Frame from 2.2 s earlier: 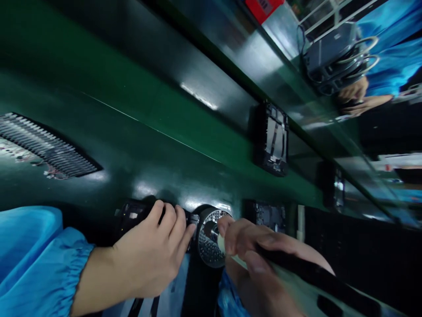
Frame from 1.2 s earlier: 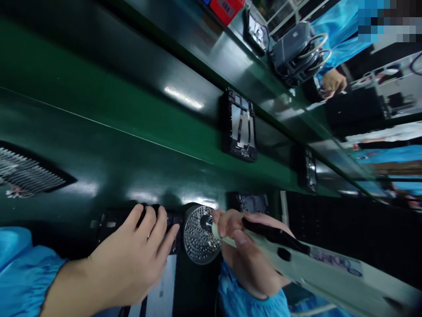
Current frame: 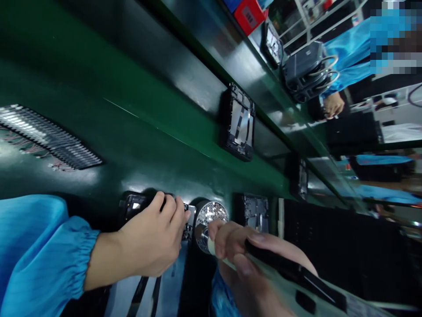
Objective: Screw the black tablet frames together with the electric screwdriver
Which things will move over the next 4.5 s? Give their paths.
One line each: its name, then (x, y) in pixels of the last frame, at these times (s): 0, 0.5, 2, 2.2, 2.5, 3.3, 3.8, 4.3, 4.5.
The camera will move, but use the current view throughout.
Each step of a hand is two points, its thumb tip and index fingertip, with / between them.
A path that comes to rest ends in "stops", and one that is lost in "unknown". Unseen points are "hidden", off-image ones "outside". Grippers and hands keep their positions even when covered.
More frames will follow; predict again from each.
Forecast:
white electric screwdriver: (297, 284) (276, 280) (351, 220) (362, 222) (341, 211) (327, 207) (341, 209) (342, 213) (336, 210)
black tablet frame: (150, 266) (150, 266) hidden (139, 283) (140, 22) outside stops
black tablet frame: (239, 122) (239, 122) (239, 122) (239, 122) (239, 122) (241, 78) (137, 226) (141, 239) (141, 239)
right hand: (233, 254)/(259, 240) (229, 252)/(242, 247) (319, 201)/(318, 197) (335, 205)/(329, 197) (323, 197)/(316, 185) (323, 196)/(309, 181) (325, 201)/(314, 186) (324, 203)/(312, 189) (316, 199)/(306, 190)

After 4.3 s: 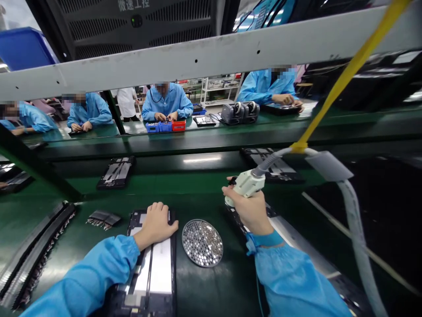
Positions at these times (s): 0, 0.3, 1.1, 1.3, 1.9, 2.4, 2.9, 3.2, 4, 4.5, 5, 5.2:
white electric screwdriver: (246, 185) (246, 185) (246, 187) (245, 187) (246, 189) (245, 191) (236, 192) (239, 191) (199, 203) (196, 203) (175, 197) (173, 199)
left hand: (177, 219)/(168, 213) (178, 218)/(172, 213) (119, 226)/(114, 228) (116, 220)/(112, 225) (171, 213)/(174, 211) (173, 219)/(178, 221) (167, 219)/(176, 218) (173, 226)/(177, 225) (179, 250)/(179, 229) (178, 249)/(180, 230) (177, 245)/(180, 231) (177, 245)/(181, 230)
right hand: (222, 186)/(227, 182) (222, 186)/(227, 184) (220, 190)/(227, 184) (219, 190)/(227, 183) (219, 190)/(226, 184) (217, 192)/(224, 187) (213, 194)/(221, 187) (215, 192)/(223, 186) (185, 211)/(182, 201) (185, 211)/(183, 200) (170, 208)/(167, 195) (171, 210)/(165, 196)

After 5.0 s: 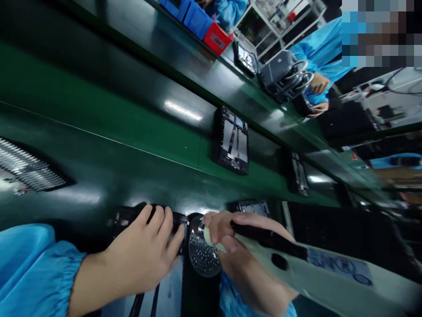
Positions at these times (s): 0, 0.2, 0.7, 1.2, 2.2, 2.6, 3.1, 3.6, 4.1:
white electric screwdriver: (310, 269) (286, 261) (268, 258) (322, 274) (327, 274) outside outside stops
left hand: (180, 254)/(182, 225) (180, 254)/(184, 225) (179, 255)/(185, 226) (180, 255)/(182, 225) (180, 252)/(181, 222) (179, 252)/(180, 220) (173, 246)/(175, 241) stops
right hand: (223, 236)/(241, 219) (222, 239)/(237, 219) (217, 231)/(232, 225) (251, 241)/(270, 223) (250, 238)/(269, 222) (225, 279)/(246, 267) (233, 286)/(255, 276) (225, 284)/(248, 272) (225, 286)/(245, 275)

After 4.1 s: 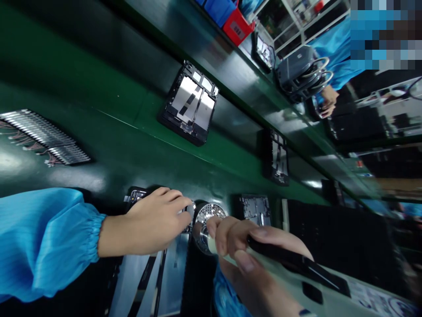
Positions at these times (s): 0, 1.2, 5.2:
white electric screwdriver: (310, 282) (285, 260) (346, 207)
right hand: (235, 249)/(259, 234) (220, 233)/(236, 223) (331, 202)/(317, 193)

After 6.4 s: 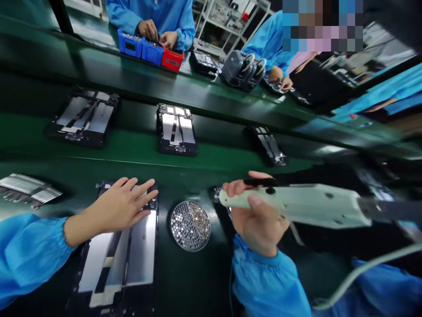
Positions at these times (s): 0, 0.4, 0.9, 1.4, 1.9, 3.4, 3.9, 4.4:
white electric screwdriver: (293, 203) (229, 217) (221, 215) (191, 202) (185, 203) (188, 217) (168, 224) (167, 226)
left hand: (148, 209)/(156, 191) (161, 230)/(161, 205) (163, 236)/(162, 212) stops
right hand: (247, 190)/(251, 174) (190, 209)/(191, 197) (186, 209)/(186, 199) (170, 200)/(165, 187) (168, 203)/(164, 192) (179, 223)/(175, 204) (166, 223)/(155, 213) (165, 226)/(156, 214)

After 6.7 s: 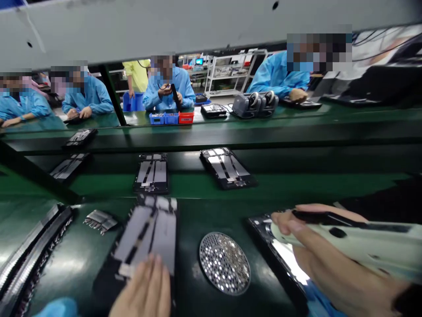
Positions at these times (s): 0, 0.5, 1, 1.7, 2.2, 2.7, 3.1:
white electric screwdriver: hidden hidden (302, 214) (266, 219) (232, 232) (230, 234) (217, 232)
black tablet frame: (144, 251) (160, 278) stops
left hand: (161, 287)/(166, 268) (119, 224)/(114, 221) (160, 220)/(161, 221) (181, 242)/(187, 227) (190, 268)/(190, 243) (193, 269)/(192, 245) (193, 269)/(192, 246)

